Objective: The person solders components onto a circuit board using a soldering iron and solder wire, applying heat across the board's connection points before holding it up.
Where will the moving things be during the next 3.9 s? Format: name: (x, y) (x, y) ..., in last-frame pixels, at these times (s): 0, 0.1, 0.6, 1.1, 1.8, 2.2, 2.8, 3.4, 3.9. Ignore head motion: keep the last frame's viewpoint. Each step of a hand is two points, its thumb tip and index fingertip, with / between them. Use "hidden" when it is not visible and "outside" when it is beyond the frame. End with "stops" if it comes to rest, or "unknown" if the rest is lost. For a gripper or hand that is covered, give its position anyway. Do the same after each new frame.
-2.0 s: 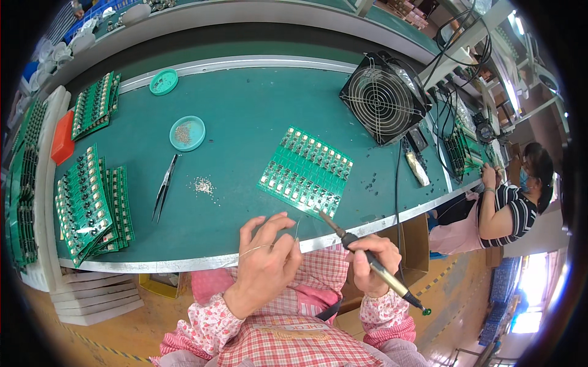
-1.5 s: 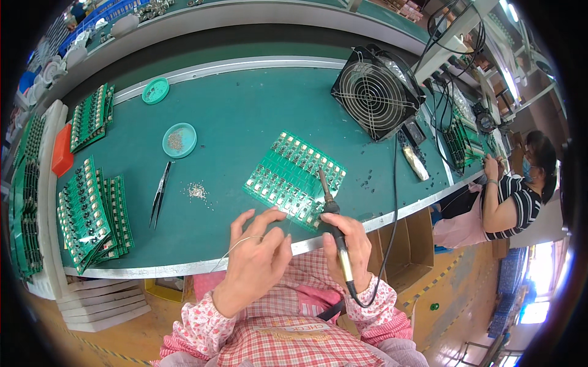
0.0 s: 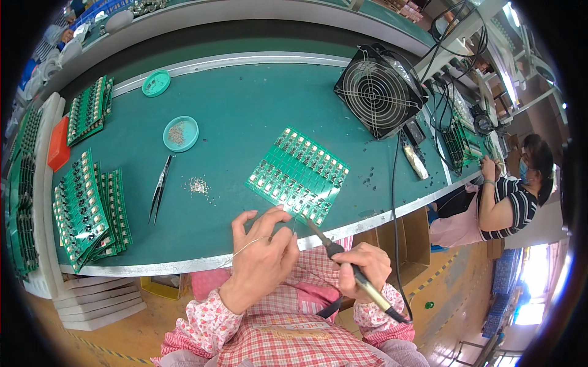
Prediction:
soldering iron: (355, 272) (362, 268) (358, 268) (348, 272) (359, 276) (356, 271) (346, 272) (340, 277) (396, 255)
right hand: (336, 261)/(337, 256) (344, 260)/(345, 254) (343, 257)/(344, 251) (336, 260)/(336, 256) (342, 266)/(344, 260) (338, 259)/(339, 255) (331, 262)/(334, 257) (327, 266)/(328, 261) (393, 243)/(386, 238)

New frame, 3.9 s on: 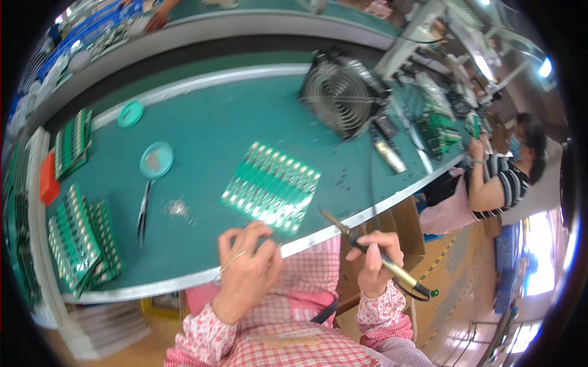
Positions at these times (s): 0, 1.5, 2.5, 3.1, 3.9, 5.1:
soldering iron: (375, 253) (353, 265) (332, 278) (352, 272) (355, 222) (355, 265)
thin solder wire: (243, 253) (242, 265) (249, 260) (251, 258) (248, 250) (254, 254)
right hand: (370, 242)/(363, 237) (333, 260)/(336, 254) (317, 271)/(318, 265) (330, 265)/(332, 261) (346, 210)/(341, 218) (341, 259)/(342, 255)

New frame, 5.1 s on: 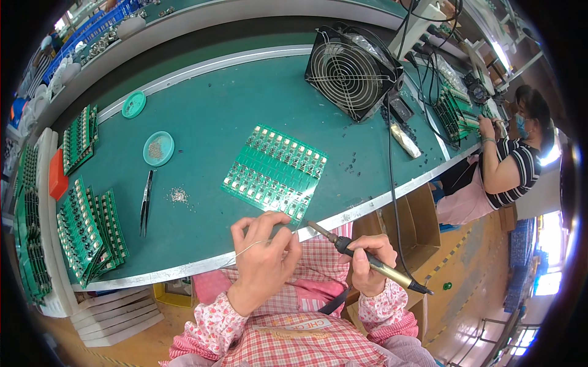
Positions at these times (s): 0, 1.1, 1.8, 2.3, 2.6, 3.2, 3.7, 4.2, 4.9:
green circuit board panel: (275, 173) (275, 173) (279, 163) (300, 161) (319, 199) (247, 212) (268, 209) (269, 206) (272, 196)
soldering iron: (366, 257) (371, 257) (327, 194) (370, 204) (399, 209) (306, 182) (333, 208) (301, 235) (337, 242)
thin solder wire: (259, 241) (259, 239) (204, 183) (214, 191) (209, 226) (241, 260) (242, 269) (229, 274) (209, 248)
left hand: (291, 239)/(286, 244) (291, 237)/(284, 243) (255, 158)/(240, 166) (271, 174)/(258, 176) (263, 233)/(245, 225) (277, 256)/(266, 247) (270, 265)/(269, 256) (257, 272)/(250, 273) (233, 237)/(230, 241)
right hand: (351, 249)/(352, 245) (350, 251)/(353, 245) (299, 209)/(327, 165) (346, 200)/(376, 172) (378, 211)/(386, 185) (284, 196)/(291, 157) (318, 218)/(317, 191) (285, 261)/(283, 248) (316, 236)/(316, 229)

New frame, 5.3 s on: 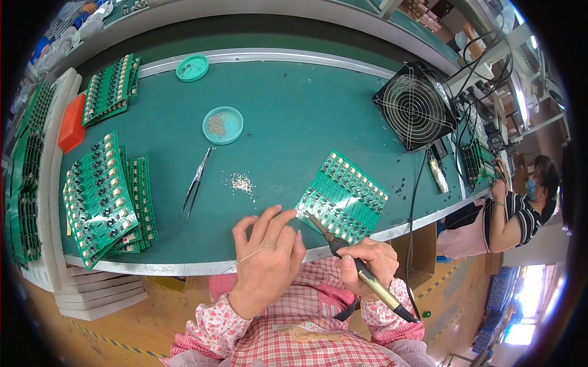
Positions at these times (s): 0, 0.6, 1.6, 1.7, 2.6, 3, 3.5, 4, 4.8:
soldering iron: (359, 266) (352, 267) (368, 268) (365, 267) (337, 283) (389, 230) (382, 209) (381, 204) (379, 265)
thin solder wire: (266, 247) (268, 248) (266, 244) (267, 243) (265, 242) (263, 237) (263, 235) (264, 234) (272, 242)
right hand: (342, 254)/(345, 250) (334, 254)/(339, 250) (350, 256)/(354, 253) (349, 256)/(352, 252) (327, 271)/(328, 267) (379, 217)/(374, 222) (373, 196)/(366, 206) (369, 194)/(363, 203) (358, 255)/(362, 252)

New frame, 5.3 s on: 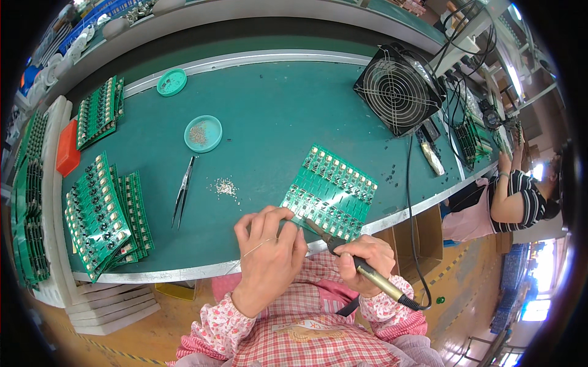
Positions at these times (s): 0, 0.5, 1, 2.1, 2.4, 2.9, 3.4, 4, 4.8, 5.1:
soldering iron: (358, 263) (334, 280) (369, 271) (369, 282) (373, 275) (365, 276) (349, 288) (376, 277) (360, 294) (355, 269)
thin solder wire: (266, 240) (261, 242) (269, 245) (269, 244) (277, 247) (278, 244) (272, 247) (283, 248) (278, 250) (297, 281)
left hand: (295, 235)/(291, 234) (292, 237)/(289, 237) (302, 240)/(298, 240) (299, 244)/(296, 241) (307, 243)/(304, 242) (307, 241)/(304, 238) (302, 247)/(300, 244) (312, 244)/(310, 240) (308, 250)/(306, 245) (322, 277)/(321, 277)
right hand: (335, 253)/(338, 248) (321, 272)/(322, 266) (348, 261)/(353, 257) (351, 269)/(352, 268) (353, 267)/(357, 263) (345, 266)/(349, 262) (335, 278)/(337, 273) (357, 269)/(361, 264) (343, 284)/(345, 280) (341, 275)/(342, 265)

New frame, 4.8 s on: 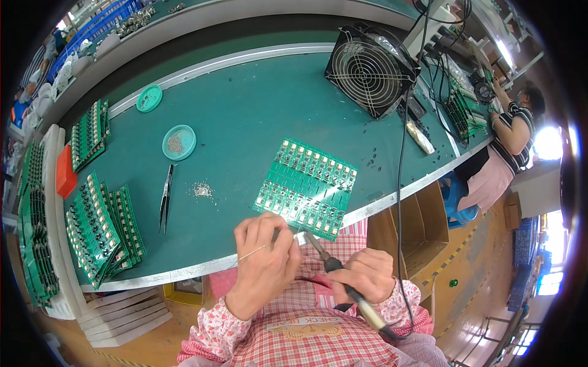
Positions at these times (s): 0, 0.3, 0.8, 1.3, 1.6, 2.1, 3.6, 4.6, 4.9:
soldering iron: (348, 287) (342, 261) (369, 266) (361, 264) (360, 265) (346, 276) (378, 231) (383, 223) (376, 216)
thin solder wire: (261, 247) (281, 276) (268, 251) (270, 249) (270, 249) (269, 246) (267, 241) stops
left hand: (292, 244)/(288, 239) (307, 271)/(306, 271) (296, 246)/(291, 252) (297, 243)/(292, 252) (297, 243)/(292, 253) (297, 242)/(291, 250) (298, 239)/(292, 243) stops
right hand: (330, 277)/(330, 273) (328, 267)/(325, 257) (349, 259)/(349, 254) (343, 257)/(344, 252) (343, 259)/(344, 253) (335, 265)/(331, 264) (364, 220)/(358, 226) (371, 214)/(364, 221) (367, 207)/(359, 213)

